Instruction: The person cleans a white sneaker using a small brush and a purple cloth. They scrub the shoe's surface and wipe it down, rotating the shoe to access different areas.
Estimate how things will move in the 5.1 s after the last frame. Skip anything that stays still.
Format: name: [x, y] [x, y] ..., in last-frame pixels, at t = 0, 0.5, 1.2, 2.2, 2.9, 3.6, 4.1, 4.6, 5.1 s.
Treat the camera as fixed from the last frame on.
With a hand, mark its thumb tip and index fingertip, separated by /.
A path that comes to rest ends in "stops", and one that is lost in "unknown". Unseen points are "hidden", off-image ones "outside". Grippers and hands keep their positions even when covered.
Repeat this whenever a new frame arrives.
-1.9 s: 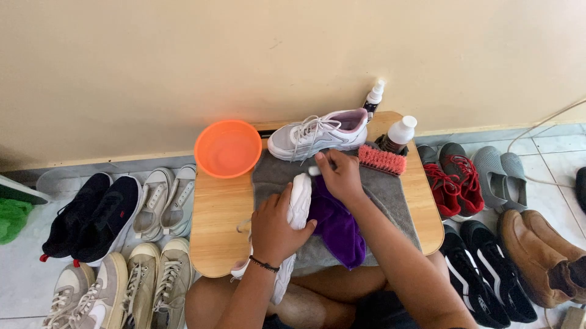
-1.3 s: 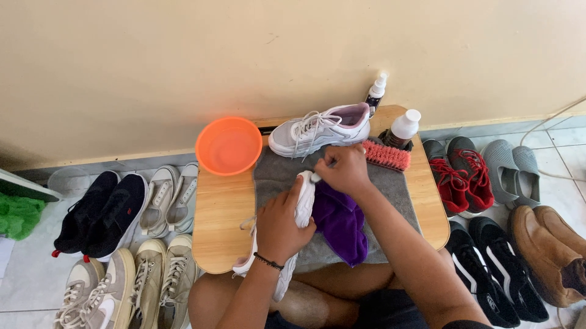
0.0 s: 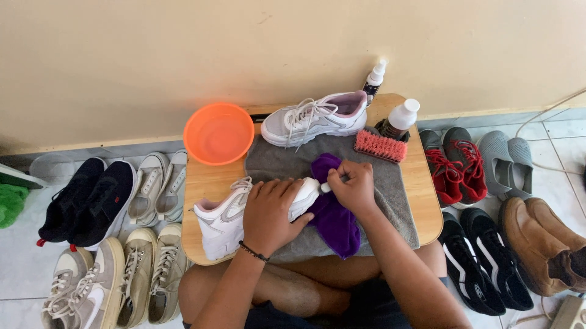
small gray-handled brush: [339, 180] [335, 179] [332, 175] [330, 184] [330, 183] [326, 183] [331, 183] [331, 174] [322, 182]
right hand: [332, 170]/[340, 185] [328, 170]/[335, 185] [328, 167]/[334, 181] [321, 176]/[333, 186] [321, 176]/[334, 188] [316, 176]/[327, 187] [320, 177]/[334, 188] [323, 167]/[334, 175] [311, 176]/[323, 186]

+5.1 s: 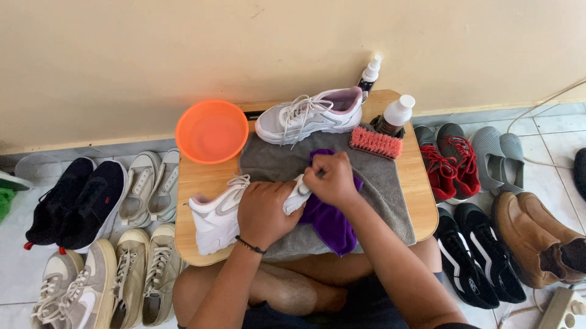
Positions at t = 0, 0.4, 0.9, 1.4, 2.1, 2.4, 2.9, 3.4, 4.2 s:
small gray-handled brush: [318, 176] [323, 173] [326, 181] [329, 179] [319, 185] [321, 174] [326, 182] stops
right hand: [307, 171]/[319, 180] [314, 167]/[325, 176] [316, 173]/[328, 186] [321, 174]/[331, 187] [308, 179]/[321, 188] [312, 167]/[322, 177] [318, 174]/[329, 185] [323, 172]/[336, 184] [323, 175]/[334, 187]

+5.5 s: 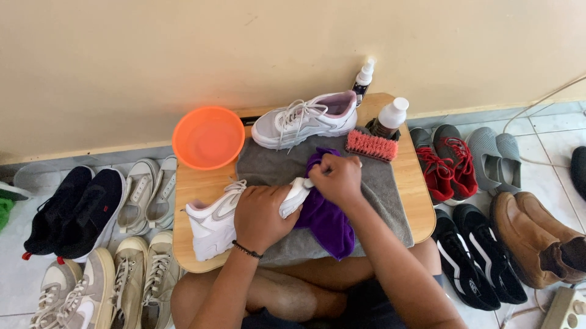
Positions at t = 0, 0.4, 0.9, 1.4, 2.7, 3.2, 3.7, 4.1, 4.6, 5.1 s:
white sneaker: [230, 216] [230, 215] [228, 215] [229, 214] [242, 198] [235, 199] [238, 201] stops
small gray-handled brush: [323, 175] [318, 177] [319, 186] [319, 178] [347, 175] [337, 179] [342, 179] [338, 179] [330, 195] [344, 180]
left hand: [298, 209]/[290, 190] [297, 208]/[292, 190] [297, 209]/[291, 189] [298, 207]/[291, 188] [287, 214]/[276, 169] [296, 199]/[291, 171] [302, 201]/[298, 180] stops
right hand: [316, 169]/[326, 177] [312, 170]/[320, 180] [311, 179]/[321, 189] [312, 172]/[322, 183] [347, 173]/[348, 171] [334, 176]/[335, 177] [327, 175]/[335, 175] [323, 175]/[333, 175] [313, 195]/[325, 192] [327, 177]/[339, 177]

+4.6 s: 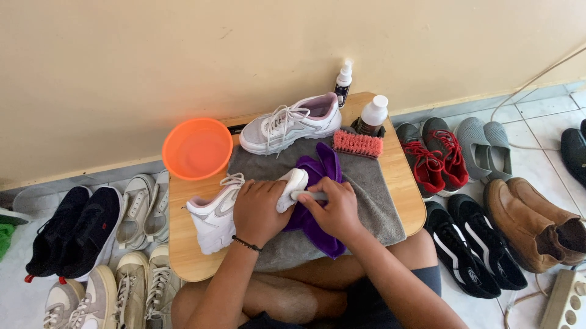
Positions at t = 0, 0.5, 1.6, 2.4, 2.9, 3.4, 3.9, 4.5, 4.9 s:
white sneaker: [230, 207] [229, 208] [230, 210] [231, 207] [230, 208] [229, 207] [228, 207] [225, 207] [216, 210]
small gray-handled brush: [317, 196] [330, 181] [329, 179] [324, 178] [324, 192] [330, 182] [329, 189] [371, 173] [376, 185]
left hand: [291, 203]/[285, 184] [291, 203]/[285, 186] [292, 205]/[286, 187] [292, 205]/[287, 187] [292, 208]/[288, 188] [291, 206]/[286, 188] [289, 206]/[284, 187] [288, 210]/[283, 185] [280, 205]/[271, 184]
right hand: [299, 198]/[311, 193] [314, 179]/[325, 178] [312, 175]/[324, 176] [308, 178]/[317, 177] [308, 193]/[317, 189] [316, 179]/[324, 180] [315, 185]/[323, 188] [362, 170]/[370, 165] [346, 182]/[352, 168]

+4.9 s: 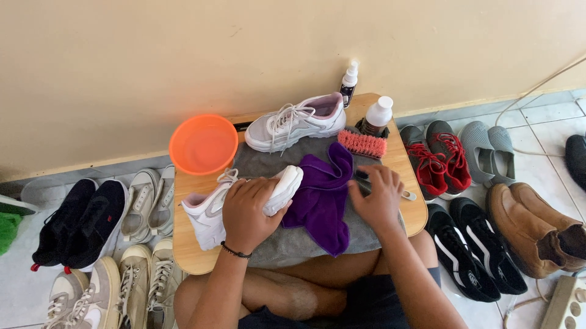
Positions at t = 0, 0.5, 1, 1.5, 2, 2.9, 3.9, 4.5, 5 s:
white sneaker: [223, 206] [219, 206] [225, 207] [221, 207] [215, 210] [224, 215] [249, 204] [264, 218] [268, 210]
small gray-handled brush: [383, 186] [385, 185] [385, 185] [385, 185] [385, 185] [375, 181] [395, 179] [337, 194] [353, 195]
purple cloth: [323, 196] [314, 198] [292, 200] [305, 216] [328, 202] [323, 213] stops
left hand: [286, 203]/[278, 182] [284, 203]/[275, 179] [290, 209]/[279, 190] [281, 202]/[279, 181] [278, 211]/[270, 183] [287, 208]/[283, 187] [231, 239]/[185, 205] [242, 247]/[227, 209] [251, 226]/[237, 210]
right hand: [352, 182]/[359, 169] [323, 198]/[326, 191] [279, 224]/[290, 171] [302, 233]/[311, 209] [328, 207]/[345, 175] [353, 177]/[365, 157] [388, 181]/[396, 174] [333, 198]/[336, 192] [355, 188]/[351, 194]

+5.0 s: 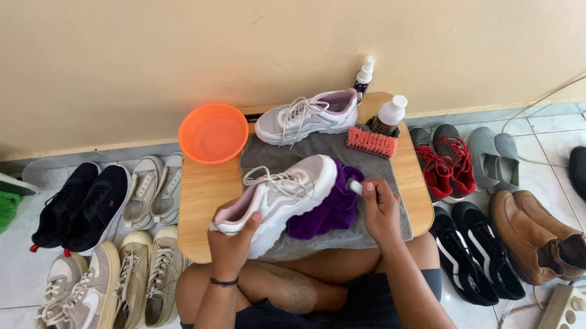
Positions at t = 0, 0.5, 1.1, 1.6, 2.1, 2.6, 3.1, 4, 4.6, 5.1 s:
white sneaker: [277, 201] [294, 202] [294, 202] [292, 202] [292, 200] [293, 199] [295, 199] [293, 200] [292, 194] [290, 190]
small gray-handled brush: [363, 191] [374, 181] [356, 193] [370, 172] [352, 189] [370, 171] [362, 179] [371, 172] [358, 185] [365, 170]
left hand: [260, 216]/[245, 200] [279, 220]/[259, 203] [279, 219]/[261, 202] [278, 219]/[262, 200] [279, 216]/[263, 198] [279, 216]/[260, 201] [280, 215]/[263, 201] [281, 216]/[263, 198] [274, 207]/[260, 195] [278, 197]/[264, 186]
right hand: [366, 184]/[361, 190] [368, 170]/[374, 181] [350, 184]/[357, 194] [365, 163]/[371, 175] [347, 181]/[350, 189] [366, 163]/[372, 173] [356, 172]/[359, 181] [366, 162]/[373, 173] [353, 174]/[357, 183] [361, 161]/[368, 171]

